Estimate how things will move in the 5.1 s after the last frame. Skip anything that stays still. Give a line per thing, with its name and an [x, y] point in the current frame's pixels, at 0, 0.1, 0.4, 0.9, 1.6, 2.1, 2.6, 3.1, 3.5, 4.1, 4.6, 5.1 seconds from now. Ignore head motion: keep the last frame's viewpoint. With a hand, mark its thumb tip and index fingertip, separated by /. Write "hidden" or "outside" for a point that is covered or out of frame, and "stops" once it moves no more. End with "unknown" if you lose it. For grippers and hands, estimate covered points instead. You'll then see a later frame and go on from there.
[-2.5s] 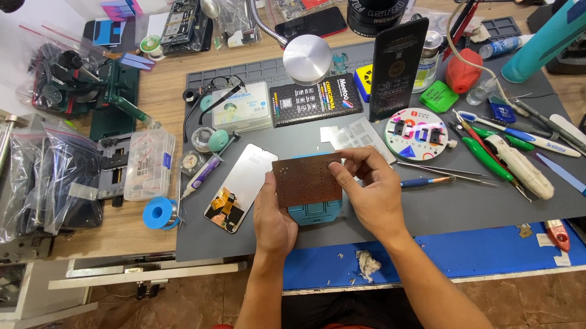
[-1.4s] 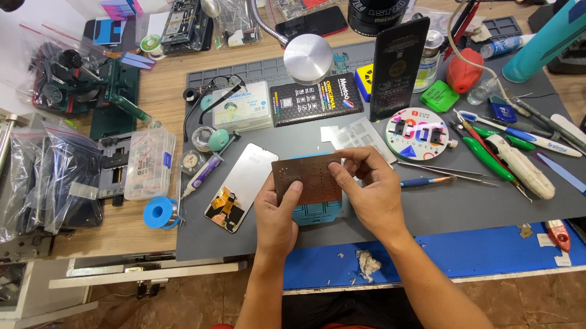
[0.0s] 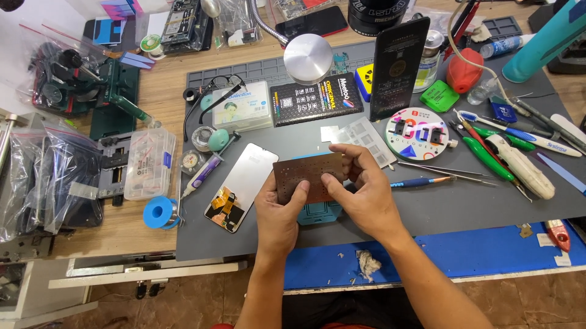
blue reballing base: [317, 210] [317, 210] [316, 211] [316, 210] [311, 217] [316, 225] [321, 226] [324, 220] [324, 219] [321, 219] [323, 224] [323, 224]
left hand: [308, 179]/[302, 168] [308, 180]/[302, 168] [309, 179]/[304, 168] [309, 178]/[304, 171] [297, 183]/[292, 175] [298, 191]/[292, 173] [290, 195]/[299, 177] [296, 192]/[307, 178] [299, 193]/[309, 175] [270, 218]/[265, 191] [251, 229]/[252, 209] [307, 204]/[306, 189]
right hand: [323, 178]/[331, 148] [324, 178]/[332, 147] [323, 178]/[331, 148] [323, 178]/[331, 147] [337, 208]/[345, 167] [337, 232]/[329, 206] [342, 244]/[350, 195] [343, 236]/[348, 198] [342, 236]/[350, 199] [337, 238]/[348, 201] [367, 234]/[368, 202] [346, 193]/[340, 179]

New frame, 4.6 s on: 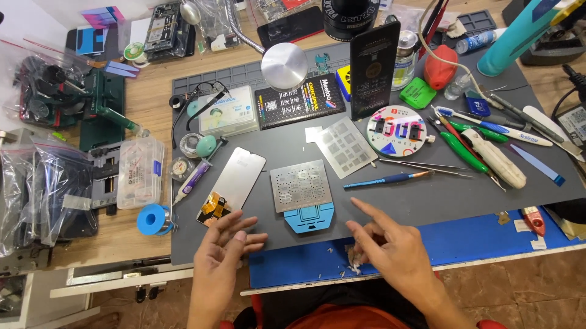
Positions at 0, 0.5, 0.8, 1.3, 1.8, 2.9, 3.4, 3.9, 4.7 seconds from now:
small round solder paste jar: [191, 144] [191, 144] [191, 144] [191, 144] [191, 144] [191, 144] [185, 147] [173, 152] [288, 177]
left hand: [241, 232]/[242, 212] [294, 205]/[292, 191] [296, 203]/[297, 186] [301, 208]/[301, 188] [301, 206]/[300, 187] unknown
right hand: [351, 231]/[352, 200] [329, 193]/[323, 180] [317, 188]/[311, 176] [316, 189]/[310, 178] [323, 187]/[310, 175] [322, 177]/[313, 171] [186, 166]/[181, 144] [160, 164]/[157, 128] [420, 151]/[414, 140]

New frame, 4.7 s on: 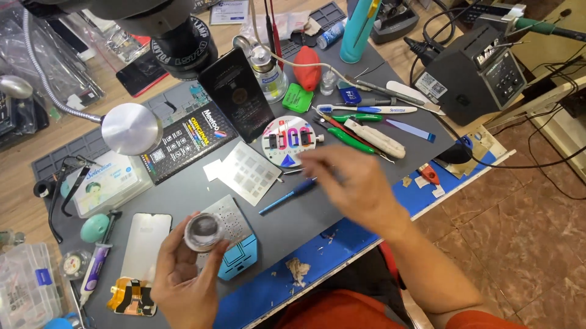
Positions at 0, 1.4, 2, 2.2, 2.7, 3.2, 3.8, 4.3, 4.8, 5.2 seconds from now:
small round solder paste jar: [203, 231] [168, 228] [191, 199] [192, 197] [188, 201] stops
black phone with Meetoo screen film: [237, 96] [237, 96] [237, 96] [237, 96] [243, 105] [243, 104] [257, 104] [288, 138] [283, 169] [241, 182]
left hand: [229, 248]/[189, 220] [194, 233]/[150, 222] [207, 206]/[179, 189] [208, 207]/[175, 191] [227, 192]/[189, 171] [254, 113]/[234, 106] [256, 125]/[246, 114] [274, 146]/[283, 146] [262, 245]/[150, 292] [253, 192]/[244, 174]
right hand: [309, 165]/[300, 158] [299, 161]/[312, 170] [287, 129]/[281, 106] [282, 127]/[277, 102] [269, 115]/[267, 83] [262, 110]/[260, 84] [275, 119]/[273, 100] [300, 135]/[304, 134] [309, 169]/[318, 159] [273, 195]/[274, 183]

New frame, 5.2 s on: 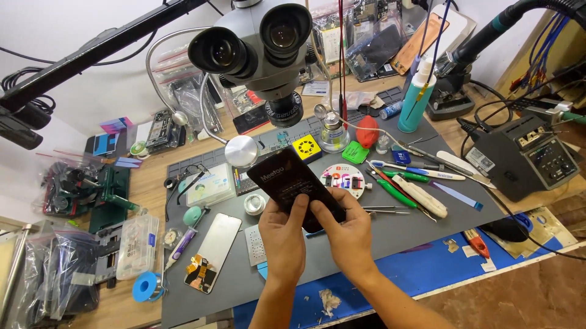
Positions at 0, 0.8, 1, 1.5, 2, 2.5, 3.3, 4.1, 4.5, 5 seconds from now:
black phone with Meetoo screen film: [297, 189] [291, 211] [293, 211] [297, 209] [297, 194] [298, 194] [244, 196] [219, 198] [220, 199] [225, 205]
left hand: [303, 196]/[300, 185] [290, 212]/[300, 200] [293, 211]/[303, 196] [300, 209]/[305, 194] [304, 196]/[301, 188] [306, 195]/[303, 188] [206, 207]/[274, 188] [176, 210]/[243, 176] [178, 210]/[245, 179] [187, 211]/[242, 180]
right hand: [316, 203]/[319, 198] [313, 212]/[310, 215] [314, 213]/[314, 216] [322, 213]/[320, 215] [317, 216]/[315, 198] [315, 211]/[315, 202] [276, 220]/[276, 195] [240, 268]/[238, 231] [240, 263]/[236, 229] [265, 189]/[261, 175]

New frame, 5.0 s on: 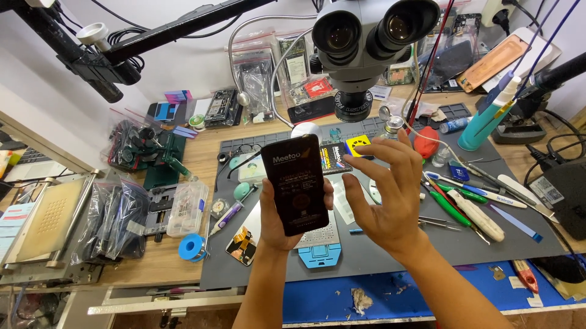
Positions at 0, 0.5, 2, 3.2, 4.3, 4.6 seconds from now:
black phone with Meetoo screen film: [296, 185] [297, 193] [283, 185] [288, 190] [287, 194] [286, 194]
left hand: [267, 182]/[316, 163] [269, 186]/[318, 170] [254, 188]/[306, 171] [262, 193]/[308, 178] [264, 197]/[303, 177] [263, 198]/[303, 178]
right hand: [347, 174]/[349, 160] [322, 154]/[320, 138] [295, 245]/[297, 220] [308, 248]/[307, 224] [312, 248]/[315, 220] [312, 248]/[314, 220]

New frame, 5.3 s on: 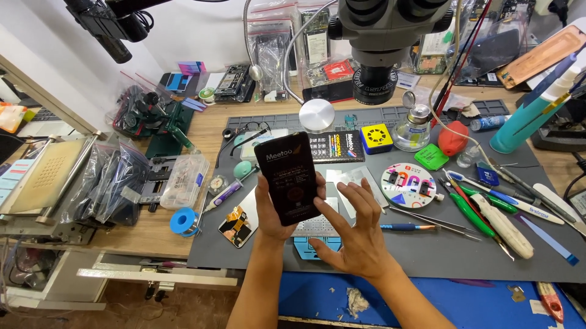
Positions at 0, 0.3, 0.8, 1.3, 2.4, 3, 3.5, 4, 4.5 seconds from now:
right hand: [309, 238]/[318, 203] [311, 239]/[318, 204] [308, 238]/[315, 204] [279, 232]/[284, 197] [279, 233]/[284, 196] [279, 233]/[284, 196] [284, 227]/[291, 189] [290, 226]/[303, 186] [288, 228]/[295, 189]

